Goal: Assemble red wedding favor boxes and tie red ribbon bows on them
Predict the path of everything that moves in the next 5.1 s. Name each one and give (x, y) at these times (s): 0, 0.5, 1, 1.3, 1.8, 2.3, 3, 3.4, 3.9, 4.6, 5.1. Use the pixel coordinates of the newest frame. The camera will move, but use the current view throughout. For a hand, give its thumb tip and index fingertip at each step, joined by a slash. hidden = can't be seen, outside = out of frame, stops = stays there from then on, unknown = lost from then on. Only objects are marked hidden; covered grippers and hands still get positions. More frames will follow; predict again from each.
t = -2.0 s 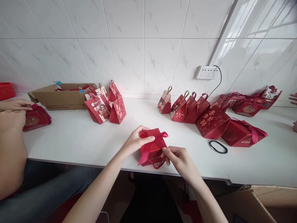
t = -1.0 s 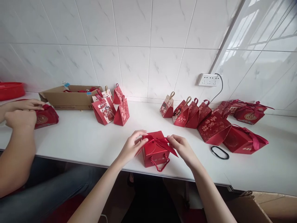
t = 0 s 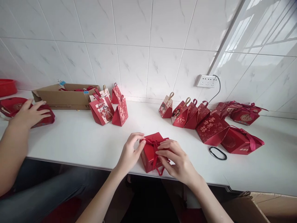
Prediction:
left hand: (144, 140)/(145, 140) (146, 144)/(146, 140) (141, 142)/(141, 145) (141, 142)/(140, 147) (142, 147)/(142, 148) (142, 141)/(141, 142) (143, 141)/(144, 143) (140, 139)/(142, 141) (142, 142)/(144, 139) (141, 137)/(137, 144) (140, 141)/(138, 147)
right hand: (161, 156)/(156, 155) (176, 143)/(171, 140) (169, 134)/(170, 147) (162, 138)/(165, 150) (165, 140)/(165, 149) (164, 140)/(166, 150) (150, 138)/(149, 137) (147, 142)/(148, 144) (150, 138)/(150, 144) (161, 139)/(166, 149) (165, 139)/(170, 148)

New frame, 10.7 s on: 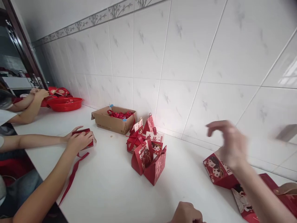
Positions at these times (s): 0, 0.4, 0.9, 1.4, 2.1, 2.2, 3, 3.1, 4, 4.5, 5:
red and cream favor box with cartoon couple and red loop: (155, 145) (155, 145) (185, 136) outside outside outside outside outside outside outside outside
left hand: (118, 143)/(122, 139) (88, 123)/(88, 135) (174, 178)/(173, 184) (198, 196)/(205, 202) outside/(232, 212) outside/(229, 211) outside outside outside outside outside/(246, 214)

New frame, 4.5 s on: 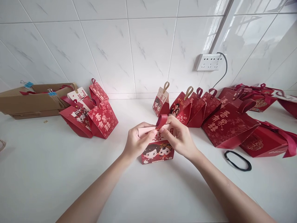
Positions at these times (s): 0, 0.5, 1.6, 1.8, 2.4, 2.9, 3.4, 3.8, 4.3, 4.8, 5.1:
red and cream favor box with cartoon couple and red loop: (157, 146) (156, 135) (158, 148) (158, 149) (160, 151) (161, 151) (166, 142) (153, 124) (162, 120) (159, 132) (161, 130)
left hand: (156, 130)/(159, 132) (152, 131)/(159, 119) (157, 133)/(155, 131) (158, 133)/(156, 134) (160, 135)/(157, 138) (159, 134)/(157, 137) (161, 141)/(162, 131) (144, 123)/(145, 123) (146, 123)/(152, 127) (148, 124)/(156, 127) (150, 127)/(153, 126)
right hand: (161, 128)/(162, 130) (150, 141)/(152, 122) (159, 129)/(162, 133) (162, 129)/(161, 124) (164, 126)/(167, 133) (162, 132)/(163, 131) (172, 118)/(175, 117) (170, 119)/(166, 116) (176, 114)/(169, 117) (168, 119)/(158, 122) (173, 124)/(167, 119)

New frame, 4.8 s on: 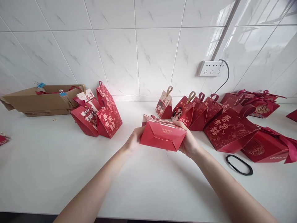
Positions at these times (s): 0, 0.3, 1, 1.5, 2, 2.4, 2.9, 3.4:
red and cream favor box with cartoon couple and red loop: (162, 133) (164, 131) (155, 134) (154, 135) (160, 138) (157, 139) (158, 148) (162, 149)
left hand: (153, 124)/(160, 127) (154, 127)/(157, 127) (145, 128)/(144, 132) (143, 129)/(139, 135) (146, 125)/(145, 134) (147, 126)/(151, 126) (147, 131)/(148, 116) (150, 132)/(154, 119)
right hand: (171, 120)/(162, 123) (176, 125)/(170, 121) (170, 133)/(164, 124) (169, 134)/(164, 127) (171, 132)/(166, 126) (167, 129)/(162, 125) (169, 133)/(163, 129) (171, 122)/(170, 135)

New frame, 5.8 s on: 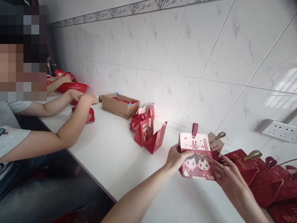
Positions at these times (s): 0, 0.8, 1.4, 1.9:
red and cream favor box with cartoon couple and red loop: (196, 157) (200, 179) (198, 172) (198, 174)
left hand: (195, 154)/(193, 151) (200, 154)/(192, 148) (195, 148)/(189, 152) (203, 159)/(196, 155)

